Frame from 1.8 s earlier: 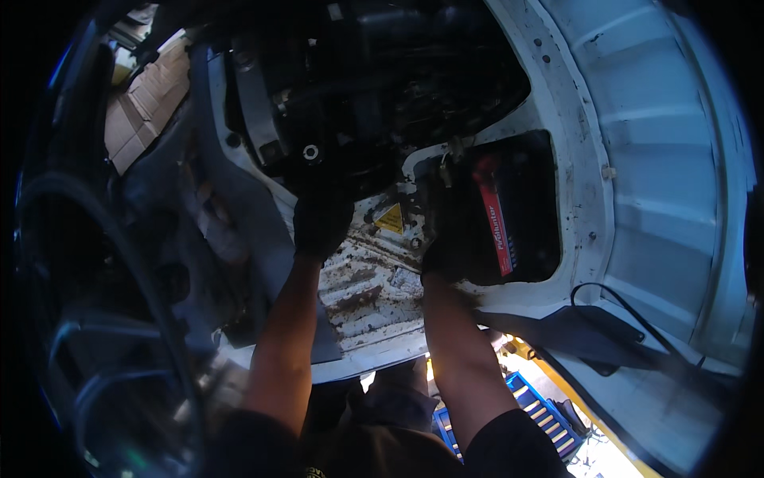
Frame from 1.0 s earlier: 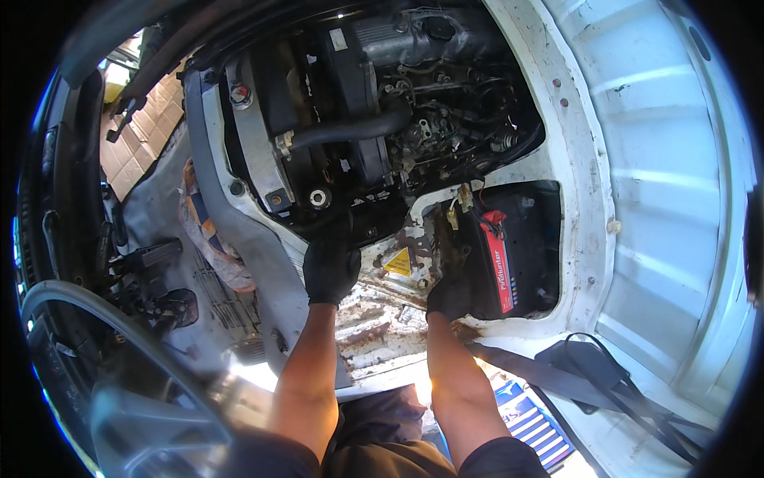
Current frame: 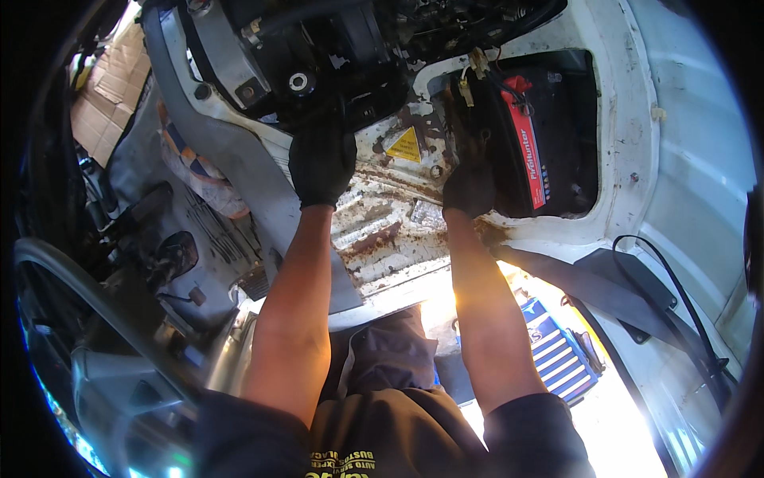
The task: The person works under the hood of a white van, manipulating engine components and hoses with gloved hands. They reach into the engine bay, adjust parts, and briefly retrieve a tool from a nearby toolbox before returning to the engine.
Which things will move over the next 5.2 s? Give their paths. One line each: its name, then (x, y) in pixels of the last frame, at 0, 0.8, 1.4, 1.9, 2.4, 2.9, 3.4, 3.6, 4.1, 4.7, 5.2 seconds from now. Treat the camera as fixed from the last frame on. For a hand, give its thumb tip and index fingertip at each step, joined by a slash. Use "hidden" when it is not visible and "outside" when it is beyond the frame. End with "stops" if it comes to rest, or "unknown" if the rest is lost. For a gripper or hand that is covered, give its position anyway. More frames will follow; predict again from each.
left hand: (350, 135)/(340, 120) (335, 124)/(334, 95) (331, 126)/(332, 103) (333, 128)/(331, 105) (335, 127)/(333, 106) (336, 119)/(335, 99) (336, 130)/(331, 110) (334, 131)/(331, 110) (334, 129)/(332, 109) (336, 129)/(332, 110) (332, 135)/(330, 111)
right hand: (467, 157)/(475, 160) (466, 165)/(482, 164) (464, 174)/(482, 175) (470, 172)/(487, 172) (469, 175)/(487, 173) (469, 168)/(488, 166) (471, 170)/(486, 166) stops

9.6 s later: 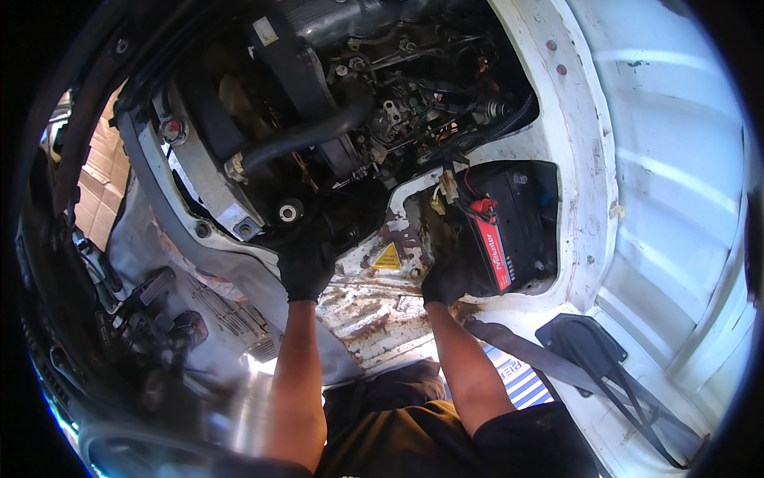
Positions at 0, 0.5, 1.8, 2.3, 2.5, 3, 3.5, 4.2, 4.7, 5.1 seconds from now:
right hand: (445, 254)/(458, 251) (444, 253)/(459, 249) (446, 252)/(461, 244) (442, 254)/(455, 249) (442, 252)/(458, 247) (442, 251)/(461, 242) (443, 242)/(458, 234) (443, 243)/(458, 238) stops

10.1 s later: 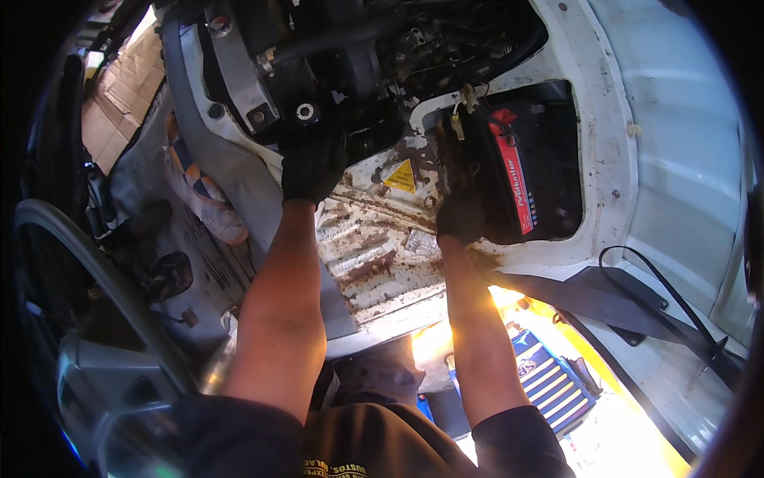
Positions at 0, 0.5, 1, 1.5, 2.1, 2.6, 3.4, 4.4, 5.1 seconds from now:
left hand: (342, 141)/(342, 119) (341, 141)/(340, 122) (336, 137)/(332, 116) (341, 143)/(342, 124) (342, 143)/(341, 127) (344, 140)/(341, 132) (341, 147)/(338, 140) (344, 138)/(343, 126) (344, 140)/(340, 125)
right hand: (458, 185)/(468, 192) (456, 186)/(466, 191) (457, 184)/(465, 187) (459, 199)/(473, 197) stops

